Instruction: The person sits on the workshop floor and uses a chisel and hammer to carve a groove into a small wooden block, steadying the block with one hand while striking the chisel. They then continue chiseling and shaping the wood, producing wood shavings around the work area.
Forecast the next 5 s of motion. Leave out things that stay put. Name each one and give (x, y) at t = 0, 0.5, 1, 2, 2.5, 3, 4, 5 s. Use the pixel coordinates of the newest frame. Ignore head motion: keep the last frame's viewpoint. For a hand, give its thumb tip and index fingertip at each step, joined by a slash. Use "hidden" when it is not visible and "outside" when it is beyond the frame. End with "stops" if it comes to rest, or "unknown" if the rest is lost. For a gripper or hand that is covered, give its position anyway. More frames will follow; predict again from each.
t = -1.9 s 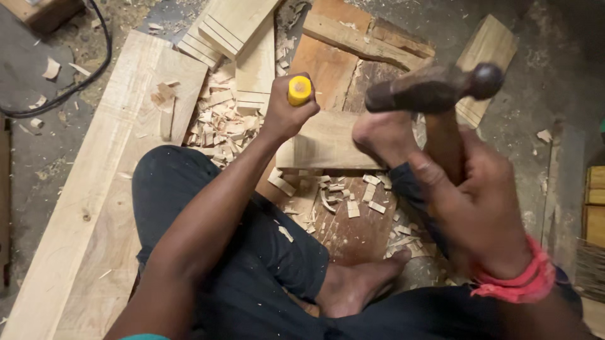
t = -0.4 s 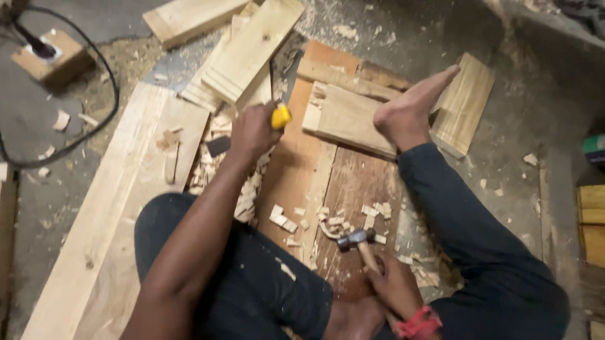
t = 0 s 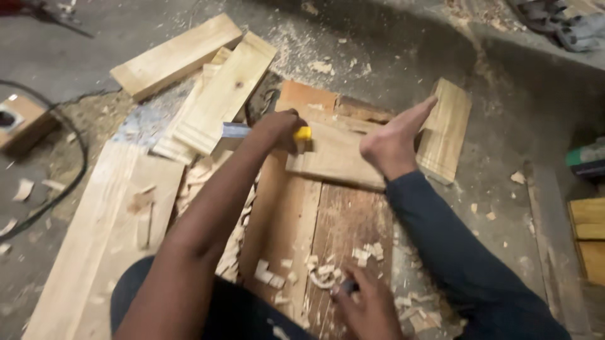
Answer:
yellow-handled chisel: (268, 132) (275, 134) (274, 133) (284, 217) (293, 208) (293, 199) (292, 201) (297, 190)
ball-peen hammer with wooden handle: (355, 300) hidden hidden (344, 272) stops
left hand: (296, 148)/(305, 127) (305, 150)/(308, 135) (309, 151)/(301, 135) (275, 257)/(263, 205) (287, 206)/(297, 215) (290, 196)/(297, 219) (294, 190)/(305, 205) (295, 180)/(306, 200)
right hand: (335, 288)/(346, 264) (319, 256)/(319, 245) (312, 269)/(315, 256) (277, 229)/(289, 217) (286, 219)/(295, 199) (289, 213)/(294, 195) (292, 203)/(297, 184) (297, 195)/(301, 180)

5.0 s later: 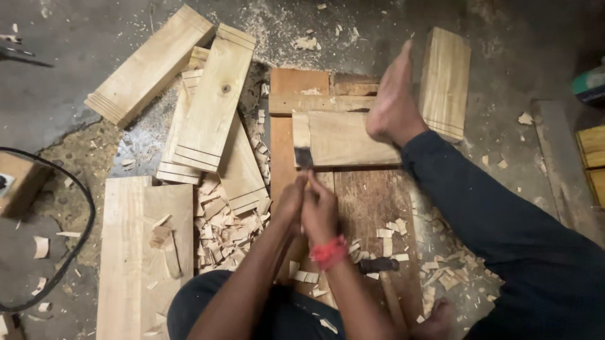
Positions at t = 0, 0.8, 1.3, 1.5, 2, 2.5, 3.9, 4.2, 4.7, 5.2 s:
yellow-handled chisel: (307, 179) (307, 183) (308, 182) (306, 156) (308, 168) (307, 161) (376, 238) (375, 265) (373, 284) (382, 275)
pale wooden block with notched ends: (348, 139) (348, 139) (348, 139) (348, 139) (348, 139) (348, 139) (350, 138) (354, 160) (374, 200) (380, 208)
left hand: (302, 169)/(317, 186) (305, 185)/(318, 201) (303, 167)/(319, 180) (303, 155)/(321, 171) (303, 153)/(321, 168) (304, 146)/(323, 162) (321, 136)/(294, 128) (322, 167)/(310, 157) (310, 200)/(309, 196) (347, 229)/(348, 185)
right hand: (309, 186)/(309, 169) (310, 199)/(307, 184) (311, 183)/(309, 166) (308, 171)/(303, 161) (307, 159)/(309, 147) (309, 166)/(307, 151) (375, 259)/(384, 231) (377, 297)/(382, 263) (382, 322)/(382, 283) (393, 308)/(397, 272)

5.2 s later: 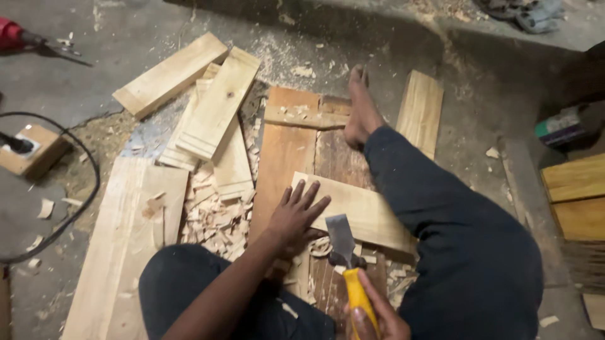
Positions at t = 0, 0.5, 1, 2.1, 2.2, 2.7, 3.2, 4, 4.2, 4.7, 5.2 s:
yellow-handled chisel: (352, 276) (344, 253) (326, 209) (293, 197) (293, 198) (294, 194) (293, 186) (295, 191) (295, 192) (295, 190) (298, 198)
pale wooden block with notched ends: (354, 212) (334, 157) (331, 149) stops
left hand: (324, 234)/(329, 193) (321, 182)/(322, 141) (293, 170)/(278, 164) (294, 190)/(299, 208) (293, 192)/(300, 209) (293, 186)/(306, 203) (296, 178)/(303, 199) (294, 174)/(308, 192) (295, 188)/(308, 208) stops
right hand: (359, 307)/(366, 275) (344, 279)/(351, 251) (319, 221)/(333, 200) (294, 204)/(297, 189) (295, 202)/(297, 189) (294, 192)/(296, 179) (294, 189)/(292, 179) (296, 185)/(297, 177) (297, 201)/(298, 189) (296, 196)/(296, 186) (299, 195)/(298, 186)

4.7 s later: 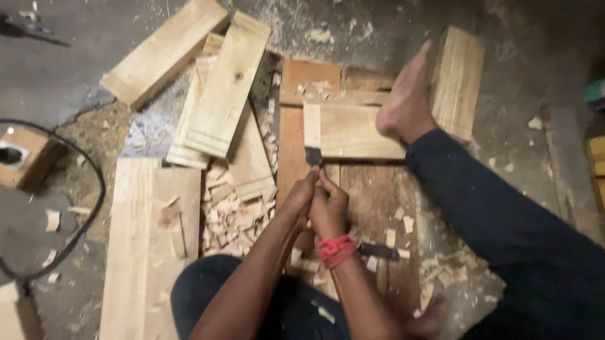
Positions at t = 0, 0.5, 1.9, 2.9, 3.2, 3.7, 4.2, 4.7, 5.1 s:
yellow-handled chisel: (316, 178) (319, 186) (317, 173) (317, 161) (319, 166) (318, 161) (316, 166) (318, 169) (317, 171)
left hand: (317, 169)/(333, 188) (318, 172)/(333, 190) (319, 145)/(338, 156) (321, 145)/(336, 169) (319, 151)/(335, 170) (319, 138)/(336, 152) (320, 148)/(336, 169) (321, 152)/(336, 175) (317, 146)/(335, 161)
right hand: (319, 185)/(316, 173) (322, 185)/(320, 173) (320, 161)/(319, 156) (320, 166)/(315, 161) (321, 171)/(319, 162) (320, 157)/(314, 152) (321, 171)/(318, 160) (320, 175)/(319, 163) (319, 162)/(315, 154)

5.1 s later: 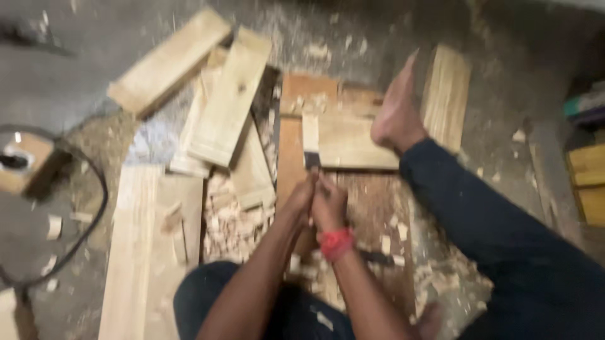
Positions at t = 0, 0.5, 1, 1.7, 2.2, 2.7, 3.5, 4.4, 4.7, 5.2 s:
yellow-handled chisel: (315, 179) (315, 169) (314, 160) (315, 146) (327, 163) (379, 254) (378, 288) (299, 179) (303, 180) (312, 199)
ball-peen hammer with wooden handle: (380, 275) (380, 275) (380, 275) (380, 275) (380, 275) (380, 275) (380, 275) (412, 231) (348, 203) (369, 233)
pale wooden block with notched ends: (352, 142) (352, 142) (352, 142) (352, 142) (352, 142) (352, 143) (353, 198) stops
left hand: (315, 156)/(332, 171) (317, 153)/(332, 170) (317, 140)/(335, 153) (320, 127)/(337, 144) (320, 144)/(327, 166) (323, 173)/(316, 134) (380, 326)/(400, 288) (324, 176)/(312, 180) (327, 179)/(317, 182) (332, 195)/(326, 191)
right hand: (317, 171)/(313, 163) (315, 168)/(313, 160) (318, 154)/(312, 155) (314, 147)/(310, 141) (328, 166)/(330, 154) (379, 212)/(394, 188) (367, 132)/(405, 87) (403, 237)/(401, 210) (348, 192)/(343, 162) (362, 219)/(357, 191)

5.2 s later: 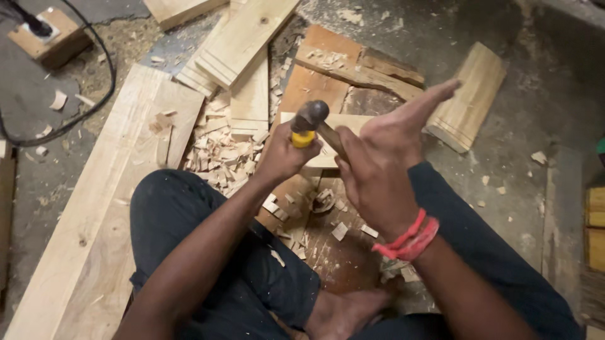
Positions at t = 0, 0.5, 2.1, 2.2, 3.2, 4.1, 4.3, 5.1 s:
yellow-handled chisel: (302, 142) (274, 138) hidden hidden (240, 167) (179, 106) (121, 116) (163, 140)
ball-peen hammer with wooden handle: (333, 140) (349, 278) (411, 30) outside (315, 229) (247, 95) (193, 87) (200, 106)
pale wooden block with notched ends: (338, 140) (356, 149) (261, 222) (229, 222) (308, 87) (347, 153) (345, 154) (318, 136)
left hand: (322, 143)/(317, 139) (311, 180)/(322, 120) (238, 59)/outside (162, 25)/outside (282, 198)/(292, 195) (243, 117)/(232, 99) (194, 126)/(168, 99) (202, 147)/(174, 119)
right hand: (337, 147)/(338, 115) (386, 101)/(399, 82) (266, 210)/(274, 175) (240, 243)/(234, 213) (313, 67)/(326, 59) (359, 159)/(361, 134) (363, 162)/(365, 136) (314, 118)/(302, 116)

